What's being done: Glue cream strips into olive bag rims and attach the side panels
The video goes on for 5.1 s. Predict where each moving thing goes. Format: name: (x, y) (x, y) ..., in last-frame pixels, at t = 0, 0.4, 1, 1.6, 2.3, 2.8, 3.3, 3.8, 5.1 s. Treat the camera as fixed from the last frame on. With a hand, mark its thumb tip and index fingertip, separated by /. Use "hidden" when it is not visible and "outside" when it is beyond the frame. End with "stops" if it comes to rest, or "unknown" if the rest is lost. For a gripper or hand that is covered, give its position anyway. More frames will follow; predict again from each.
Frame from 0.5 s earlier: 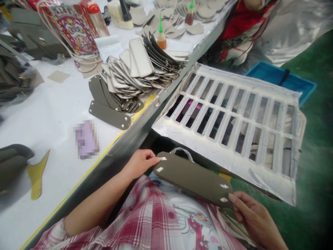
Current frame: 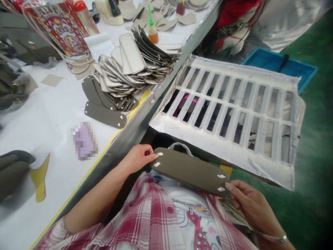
olive oblong panel with silver studs: (190, 172) (192, 171) (191, 174) (193, 174) (193, 174) (191, 173) (188, 169) (184, 168) (182, 167)
left hand: (157, 156)/(151, 159) (194, 174)/(201, 166) (218, 197)/(227, 176) (217, 194)/(226, 174) (217, 197)/(231, 178) (216, 209)/(226, 187) (155, 158)/(151, 159) (154, 153)/(149, 159) (154, 154)/(149, 154)
right hand: (225, 182)/(227, 190) (230, 185)/(234, 191) (231, 187)/(236, 194) (232, 187)/(237, 194) (229, 186)/(234, 191) (230, 184)/(231, 186) (160, 178)/(165, 148) (159, 172)/(164, 148) (155, 169)/(161, 146)

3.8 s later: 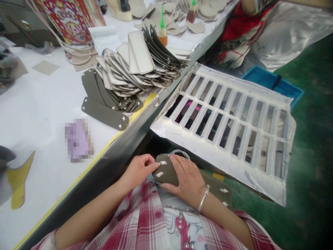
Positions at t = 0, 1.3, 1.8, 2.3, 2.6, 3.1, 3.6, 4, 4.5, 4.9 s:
left hand: (160, 163)/(153, 169) (159, 163)/(153, 162) (160, 162)/(163, 158) (159, 171)/(161, 155) (160, 166)/(162, 155) (161, 167)/(161, 156) (161, 168)/(161, 156) (160, 167)/(163, 157) (160, 169)/(164, 160) (162, 167)/(161, 148)
right hand: (164, 184)/(170, 157) (159, 180)/(167, 155) (162, 184)/(163, 169) (161, 182)/(160, 169) (162, 182)/(161, 169) (171, 187)/(178, 162) (167, 186)/(175, 160) (161, 183)/(169, 160) (160, 181)/(168, 158) (169, 193)/(178, 159)

